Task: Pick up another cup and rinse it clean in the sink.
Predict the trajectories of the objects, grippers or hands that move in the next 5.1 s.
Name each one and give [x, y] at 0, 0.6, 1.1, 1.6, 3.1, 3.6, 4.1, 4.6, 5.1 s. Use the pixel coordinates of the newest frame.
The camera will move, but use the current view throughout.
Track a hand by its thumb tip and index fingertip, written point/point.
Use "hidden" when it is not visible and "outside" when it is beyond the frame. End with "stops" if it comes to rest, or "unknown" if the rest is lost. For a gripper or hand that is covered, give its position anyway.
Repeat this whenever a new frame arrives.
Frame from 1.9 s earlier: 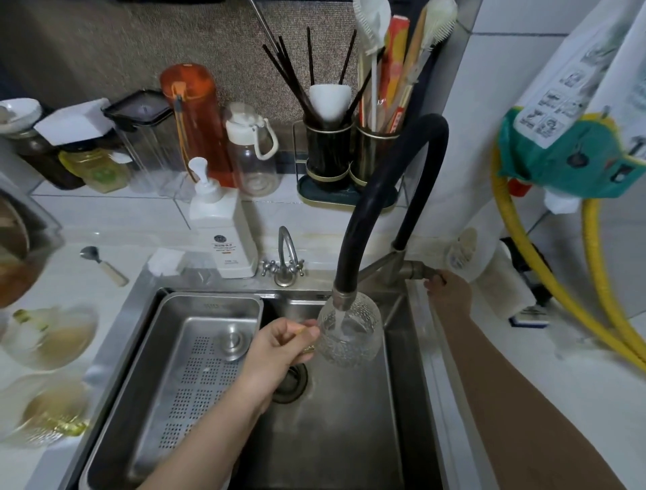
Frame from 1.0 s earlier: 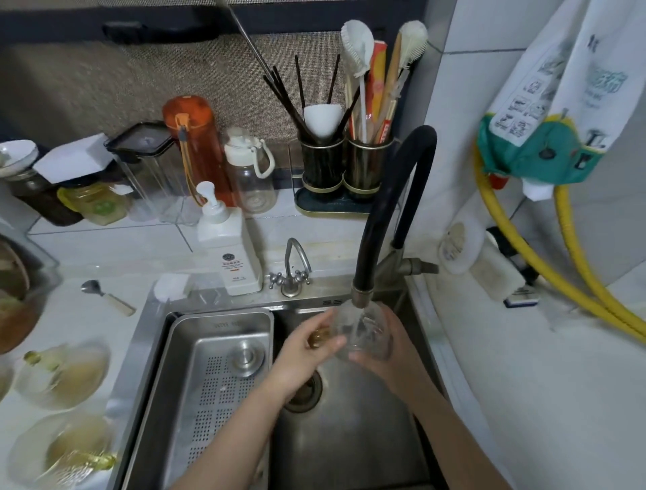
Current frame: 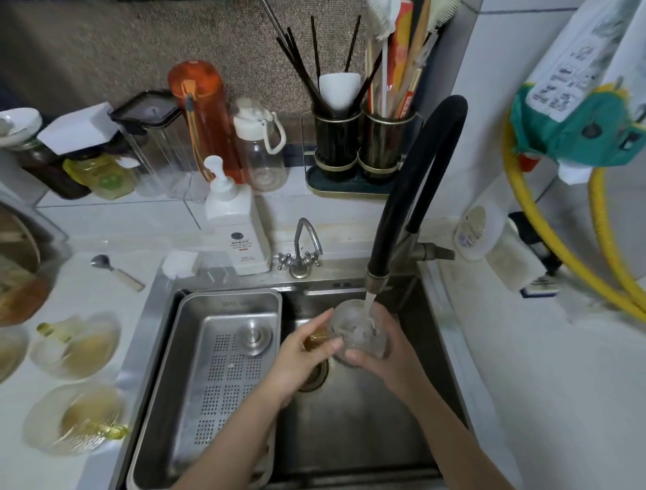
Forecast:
round textured glass cup with yellow handle: [358, 331] [356, 341] [362, 331] [351, 324] [355, 323] [350, 320] [348, 327] [349, 323] [351, 322]
left hand: [342, 345]/[336, 310] [344, 317]/[340, 325] [353, 307]/[327, 297] [348, 301]/[319, 285] [341, 289]/[355, 299] [347, 293]/[351, 282] [339, 289]/[348, 293] [340, 287]/[346, 292] [341, 284]/[351, 297]
right hand: [345, 354]/[357, 309] [352, 318]/[356, 315] [375, 313]/[377, 309] [348, 327]/[339, 325] [339, 319]/[327, 311] [346, 307]/[331, 301] [338, 317]/[326, 335] [336, 325]/[331, 332] [329, 314]/[320, 292]

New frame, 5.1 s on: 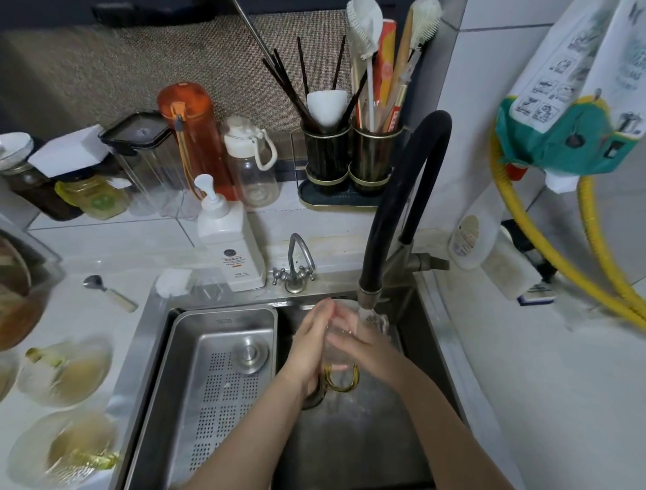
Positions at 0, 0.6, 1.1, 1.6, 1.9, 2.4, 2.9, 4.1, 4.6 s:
round textured glass cup with yellow handle: [346, 337] [346, 337] [347, 336] [336, 331] [348, 333] [350, 354] [347, 354] [343, 336] [350, 347]
left hand: [335, 299]/[346, 312] [344, 323]/[341, 294] [336, 306]/[345, 302] [324, 295]/[334, 297] [341, 319]/[341, 305] [345, 335]/[349, 314] [310, 320]/[317, 320] [295, 326]/[305, 320] [335, 356]/[330, 331]
right hand: [323, 331]/[314, 308] [342, 328]/[326, 322] [327, 339]/[317, 316] [337, 338]/[332, 354] [352, 313]/[341, 329] [367, 340]/[358, 344] [329, 379]/[347, 325] [331, 348]/[352, 295] [351, 332]/[356, 318]

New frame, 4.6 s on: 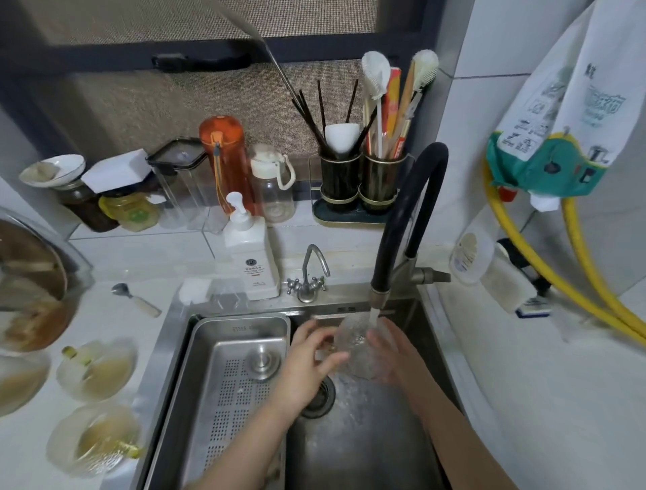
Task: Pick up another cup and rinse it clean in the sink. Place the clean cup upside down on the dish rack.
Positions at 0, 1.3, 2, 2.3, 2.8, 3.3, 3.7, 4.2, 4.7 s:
round textured glass cup with yellow handle: [361, 346] [382, 321] [375, 326] [379, 346] [367, 387] [366, 409] [348, 444] outside outside
left hand: [347, 354]/[342, 331] [359, 321]/[353, 335] [349, 321]/[345, 336] [356, 343]/[353, 330] [341, 413]/[344, 379] [348, 445]/[335, 388] outside/[308, 428] outside outside
right hand: [363, 331]/[366, 319] [416, 303]/[422, 287] [386, 343]/[387, 302] [369, 382]/[383, 325] [341, 458]/[383, 366] outside/[391, 397] outside/[367, 437] outside outside

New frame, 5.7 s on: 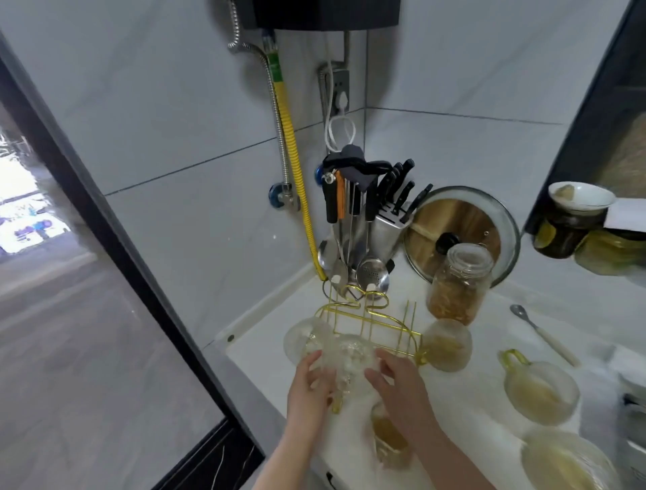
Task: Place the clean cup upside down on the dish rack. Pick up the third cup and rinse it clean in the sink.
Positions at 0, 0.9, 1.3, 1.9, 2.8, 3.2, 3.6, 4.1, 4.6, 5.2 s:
clear faceted glass mug: [390, 434] [390, 434] [390, 434] [394, 430] outside outside outside outside outside outside
left hand: [333, 366]/[326, 350] [331, 372]/[333, 341] [333, 389]/[338, 366] [378, 441]/[385, 400] outside outside unknown
right hand: [366, 368]/[373, 347] [365, 355]/[368, 332] [398, 404]/[398, 377] [383, 448]/[412, 414] outside unknown

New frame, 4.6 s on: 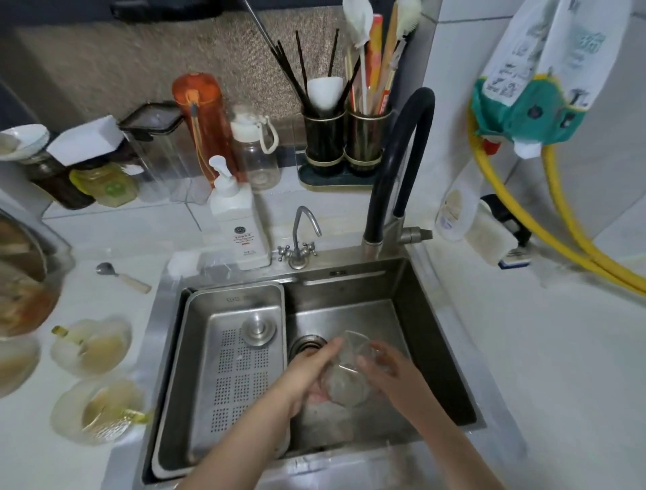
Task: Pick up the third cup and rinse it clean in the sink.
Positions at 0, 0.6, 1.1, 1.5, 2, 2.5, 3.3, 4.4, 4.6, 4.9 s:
clear faceted glass mug: [348, 370] [369, 330] [374, 286] [374, 274] [377, 275] [356, 283] [354, 299] [352, 287] [362, 293] [354, 299]
left hand: [343, 338]/[344, 357] [378, 331]/[360, 317] [385, 308]/[356, 265] [396, 299]/[355, 255] [395, 301]/[362, 257] [374, 309]/[348, 264] [351, 312]/[337, 279] [347, 293]/[334, 269] [361, 302]/[346, 278] [355, 291]/[344, 277]
right hand: [357, 358]/[363, 341] [379, 332]/[380, 302] [421, 238]/[435, 233] [431, 235]/[426, 241] [434, 237]/[428, 241] [387, 282]/[379, 267] [379, 309]/[374, 312] [374, 293]/[373, 294] [386, 302]/[384, 305] [381, 293]/[377, 295]

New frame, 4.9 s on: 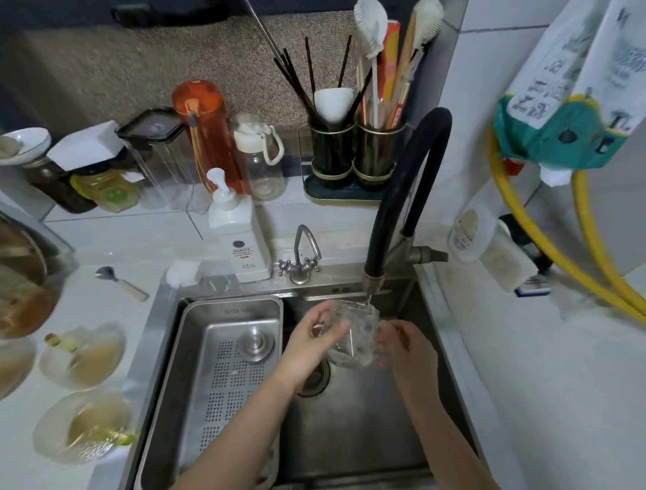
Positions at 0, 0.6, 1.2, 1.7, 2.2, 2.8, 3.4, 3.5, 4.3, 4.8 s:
clear faceted glass mug: [351, 333] [348, 356] [363, 324] [353, 319] [366, 324] [365, 327] [361, 327] [361, 333] [359, 337] [377, 330]
left hand: [354, 323]/[343, 305] [341, 321]/[333, 321] [358, 330]/[344, 297] [367, 334]/[342, 291] [372, 340]/[360, 299] [320, 329]/[318, 319] [354, 352]/[339, 319] [358, 356]/[340, 317] [347, 317]/[344, 308] [378, 303]/[371, 301]
right hand: [383, 325]/[378, 325] [364, 338]/[364, 330] [397, 316]/[390, 314] [384, 328]/[383, 321] [394, 345]/[391, 333] [383, 352]/[382, 341] [378, 353]/[377, 350] [374, 359]/[371, 357] [356, 323]/[351, 311] [380, 321]/[376, 300]

